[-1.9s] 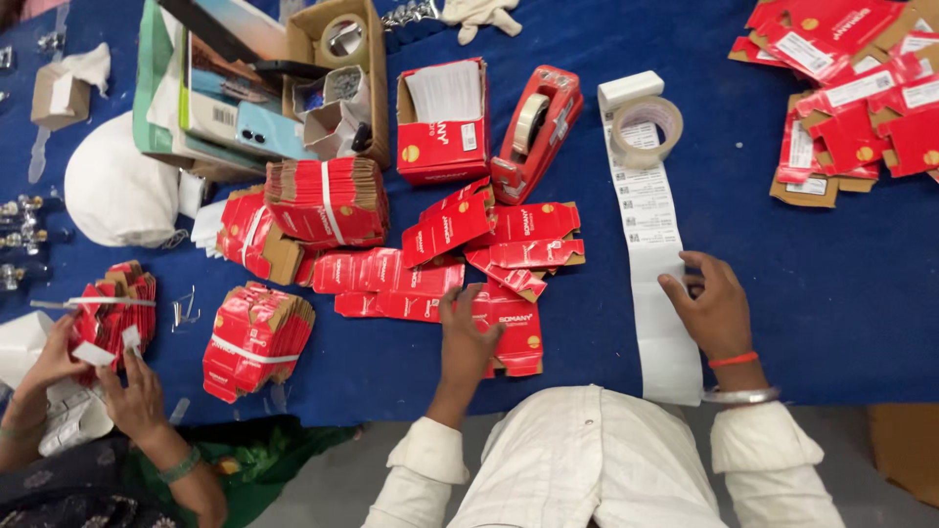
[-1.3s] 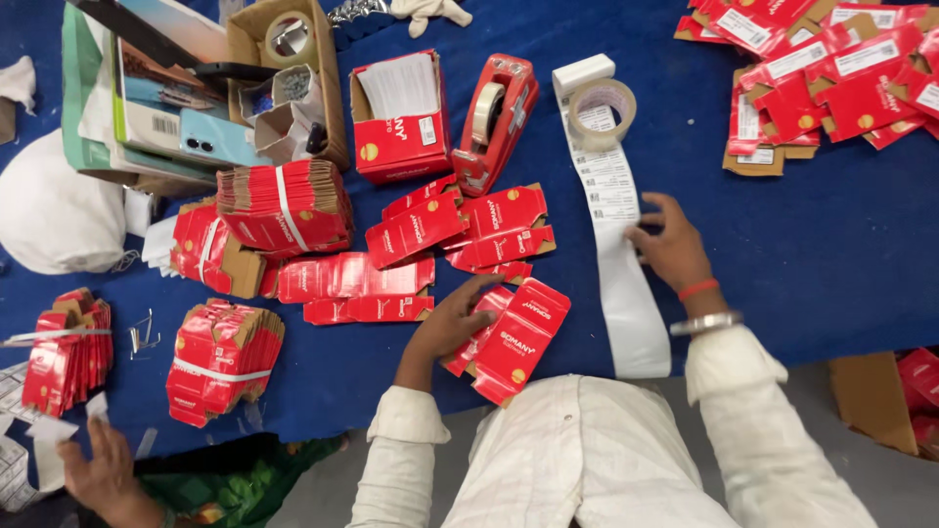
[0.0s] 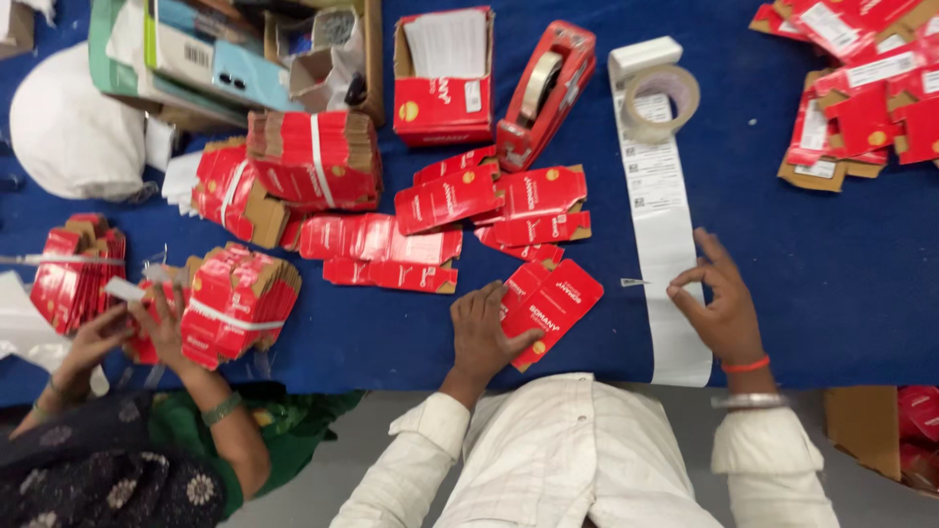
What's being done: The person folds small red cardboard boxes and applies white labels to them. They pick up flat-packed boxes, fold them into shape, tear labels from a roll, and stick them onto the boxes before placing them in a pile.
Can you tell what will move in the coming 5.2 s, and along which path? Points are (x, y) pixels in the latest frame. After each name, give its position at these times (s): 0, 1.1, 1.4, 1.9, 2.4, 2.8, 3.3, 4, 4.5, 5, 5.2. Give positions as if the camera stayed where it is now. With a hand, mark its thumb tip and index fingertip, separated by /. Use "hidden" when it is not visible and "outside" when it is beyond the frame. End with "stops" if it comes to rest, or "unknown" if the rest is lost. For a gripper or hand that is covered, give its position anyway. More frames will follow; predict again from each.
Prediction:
flat red cardboard box: (546, 309) (586, 327) (581, 328) (580, 330) (574, 318) (576, 318) (791, 208) outside stops
flat red cardboard box: (537, 202) (537, 202) (537, 202) (537, 202) (537, 202) (537, 202) (537, 202) (562, 206) (556, 251) (544, 267) (543, 273)
long white label strip: (662, 213) (662, 213) (662, 213) (662, 213) (662, 213) (662, 213) (662, 213) (666, 235) (662, 227) (655, 232) (651, 230)
white printed label: (640, 282) (613, 345) (572, 316) (565, 310) (566, 296) (561, 298) (847, 205) outside stops
left hand: (541, 330)/(505, 284) (567, 382)/(548, 312) (554, 370)/(541, 338) (557, 368)/(544, 326) (558, 359)/(542, 305) (557, 355)/(542, 304) (551, 344)/(540, 302) (556, 243)/(549, 170) (562, 303)/(570, 223) (545, 325)/(542, 269) (544, 328)/(537, 273)
right hand: (665, 288)/(672, 281) (622, 338)/(622, 329) (576, 318)/(582, 310) (568, 306)/(588, 275) (558, 311)/(585, 261) (569, 287)/(586, 274) (874, 254)/(848, 253) (697, 268)/(709, 240) (707, 260)/(712, 244) (670, 211)/(676, 188) (665, 211)/(667, 194)

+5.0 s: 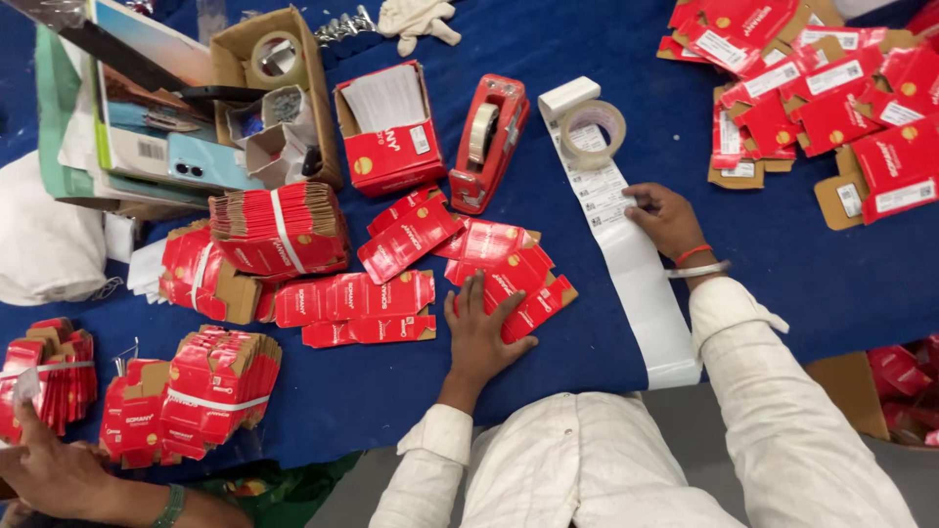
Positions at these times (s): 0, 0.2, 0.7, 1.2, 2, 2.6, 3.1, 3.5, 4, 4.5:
flat red cardboard box: (521, 290) (523, 296) (532, 302) (574, 321) (557, 325) (552, 324) (551, 320) (689, 244) (818, 138) (818, 138)
flat red cardboard box: hidden (432, 308) (432, 308) (432, 308) (432, 308) (432, 308) (432, 308) (436, 302) (508, 300) (545, 337)
white printed label: (612, 216) (608, 220) (616, 253) (617, 300) (583, 346) (570, 341) (573, 336) (715, 249) (809, 159) (809, 159)
left hand: (535, 344)/(520, 292) (534, 347)/(516, 296) (530, 344)/(509, 300) (552, 370)/(546, 322) (523, 351)/(519, 337) (517, 350)/(518, 333) (519, 352)/(519, 332) (476, 339)/(459, 282) (473, 323)/(468, 282) (520, 348)/(509, 309)
right hand: (627, 213)/(627, 191) (621, 214)/(621, 198) (631, 272)/(632, 265) (644, 301)/(642, 296) (583, 345)/(590, 332) (575, 327)/(604, 284) (554, 358)/(593, 275) (714, 251)/(736, 216) (648, 216)/(654, 190) (616, 199)/(613, 185)

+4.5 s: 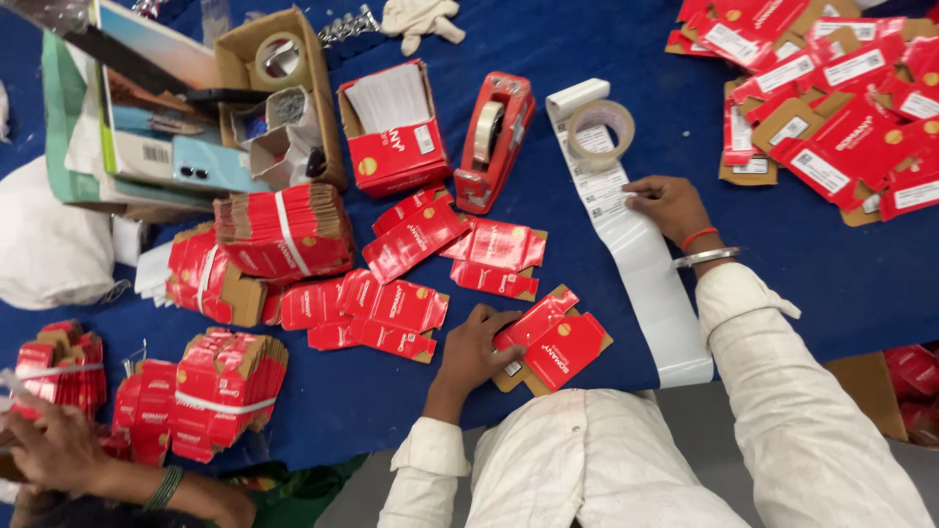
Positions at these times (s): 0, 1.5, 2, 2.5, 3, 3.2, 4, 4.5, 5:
flat red cardboard box: (552, 345) (540, 357) (618, 288) outside outside outside outside outside hidden
long white label strip: (622, 232) (631, 235) (631, 235) (631, 235) (633, 233) (647, 232) (645, 260) (648, 257) (652, 246)
clear tape roll: (599, 133) (599, 133) (599, 133) (599, 133) (611, 120) (619, 120) (601, 132) (602, 135) (603, 149)
white printed label: (615, 208) (522, 335) (628, 258) (836, 5) (836, 5) (836, 5) (836, 5) (836, 5) hidden
left hand: (525, 353)/(515, 313) (530, 342)/(512, 328) (512, 320)/(512, 314) (561, 325)/(555, 315) (621, 169)/(611, 105) (617, 161)/(616, 122) (597, 166)/(601, 148) (588, 169)/(601, 130) (547, 274)/(560, 189)
right hand: (629, 204)/(627, 189) (546, 313)/(557, 289) (661, 261)/(657, 258) (668, 266)/(695, 237) (659, 278)/(670, 239) (682, 305)/(687, 276) (720, 391)/(708, 381) (723, 394)/(712, 374) (697, 308)/(694, 281)

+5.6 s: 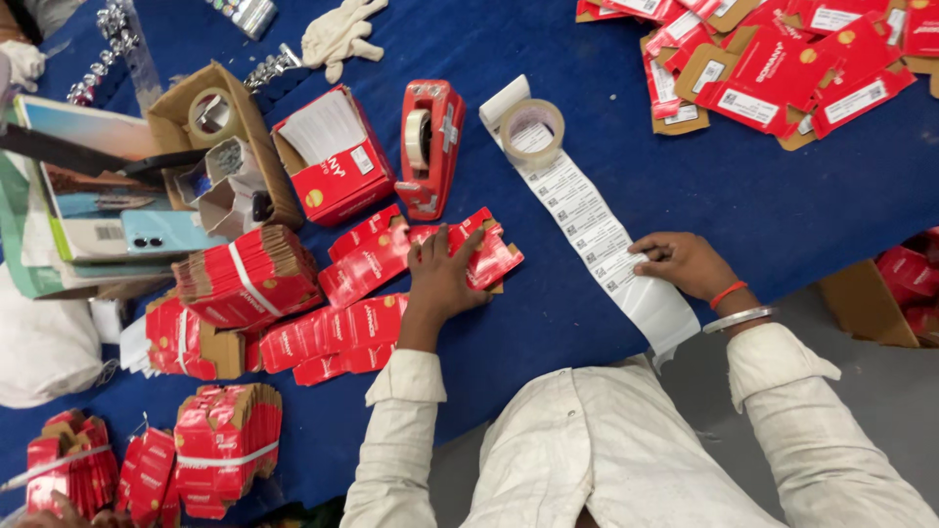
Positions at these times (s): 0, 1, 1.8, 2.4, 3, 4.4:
flat red cardboard box: (477, 252) (503, 332) (493, 353) (519, 342) (781, 37) (781, 37)
white printed label: (622, 274) (545, 340) (471, 329) (504, 330) (792, 46) (792, 46)
left hand: (490, 303)/(479, 227) (479, 340)/(472, 303) (487, 339)/(477, 317) (489, 325)/(490, 316) (484, 314)/(483, 305) (482, 303)/(473, 291)
right hand: (636, 272)/(632, 255) (561, 323)/(566, 314) (489, 329)/(488, 293) (523, 310)/(537, 300) (643, 254)/(650, 221) (626, 283)/(625, 279)

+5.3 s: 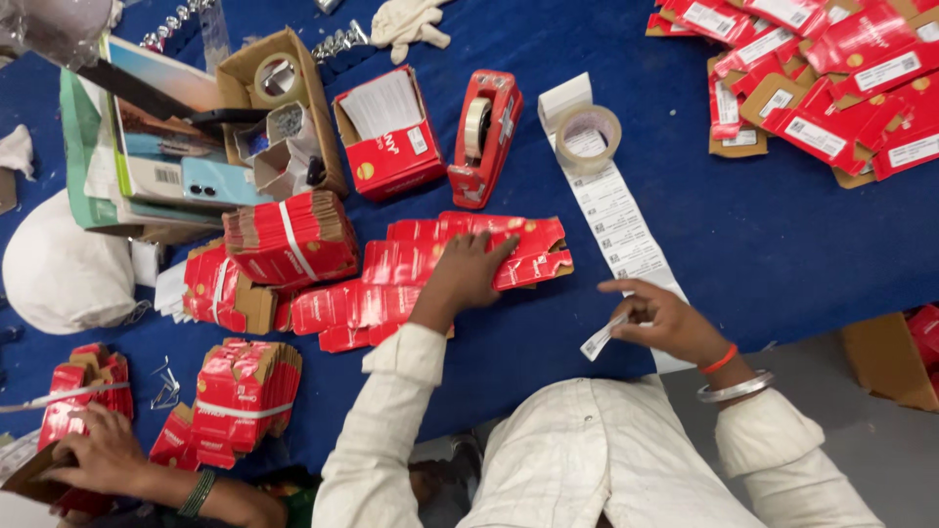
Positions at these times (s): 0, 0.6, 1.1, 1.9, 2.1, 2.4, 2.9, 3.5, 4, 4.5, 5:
flat red cardboard box: (516, 249) (549, 307) (545, 310) (556, 303) (570, 306) (889, 44) stops
flat red cardboard box: hidden hidden hidden (455, 217) (455, 217) (455, 217) (455, 217) (484, 242) (523, 295) (520, 300) (531, 294)
white printed label: (603, 336) (582, 331) (569, 329) (578, 314) (598, 315) (888, 69) stops
white printed label: (635, 267) (635, 267) (635, 267) (635, 267) (635, 267) (635, 267) (628, 275) (635, 311) (578, 318) (557, 320) (560, 306)
left hand: (498, 284)/(513, 232) (524, 318)/(522, 286) (525, 322)/(523, 291) (529, 322)/(524, 294) (527, 320)/(514, 286) (529, 317)/(526, 296) (530, 313)/(526, 294) (490, 273)/(499, 238) (522, 294)/(517, 262) (522, 302)/(517, 271) (517, 296)/(514, 270)
right hand: (617, 332)/(603, 288) (582, 325)/(588, 323) (561, 329)/(577, 312) (586, 289)/(595, 269) (619, 280)/(618, 287) (749, 215)/(736, 208) (648, 270)/(647, 245) (658, 315)/(659, 310) (589, 322)/(588, 303) (553, 330)/(564, 307) (551, 323)/(591, 251)

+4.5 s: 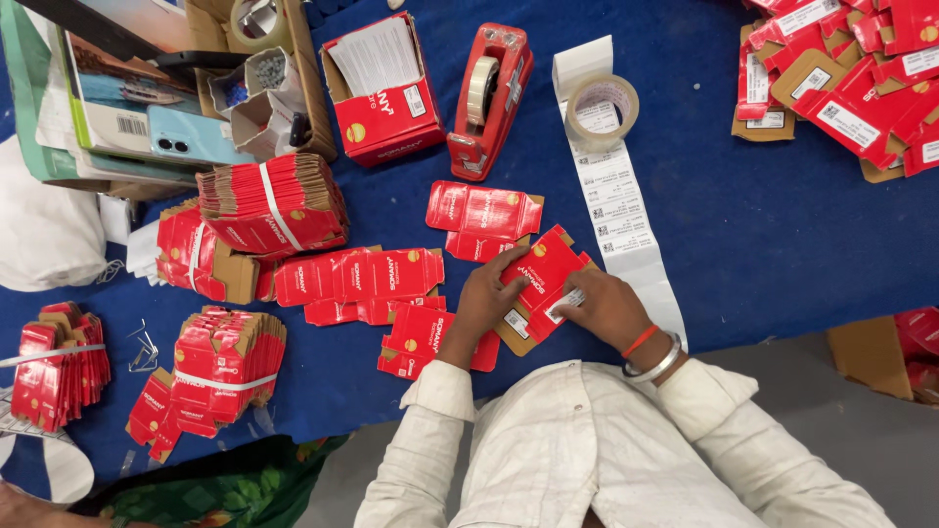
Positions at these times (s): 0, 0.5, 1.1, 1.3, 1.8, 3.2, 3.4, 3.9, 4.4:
flat red cardboard box: (540, 287) (548, 279) (703, 169) outside hidden hidden hidden hidden hidden
flat red cardboard box: (433, 342) (433, 342) (433, 342) (454, 341) (443, 341) (546, 300) (557, 320) (562, 315) (562, 313)
long white label strip: (612, 198) (612, 198) (612, 198) (612, 198) (631, 203) (626, 211) stops
white printed label: (566, 304) (572, 291) (713, 202) outside hidden hidden hidden hidden hidden
white printed label: (627, 243) (627, 243) (627, 243) (627, 243) (627, 243) (630, 355) (606, 328) (575, 333) (562, 341)
left hand: (529, 280)/(525, 246) (523, 274)/(521, 245) (501, 296)/(493, 252) (463, 372)/(477, 294) (464, 358)/(468, 302) (533, 347)/(525, 325) (539, 352)/(511, 294) (542, 344)/(515, 294) (542, 344)/(516, 296)
right hand: (558, 311)/(571, 288) (557, 305)/(607, 232) (766, 196)/(752, 193) (786, 210)/(777, 189) (648, 239)/(644, 215) (633, 347)/(624, 324) (615, 325)/(611, 306) (577, 332)/(574, 308) (563, 343)/(559, 311)

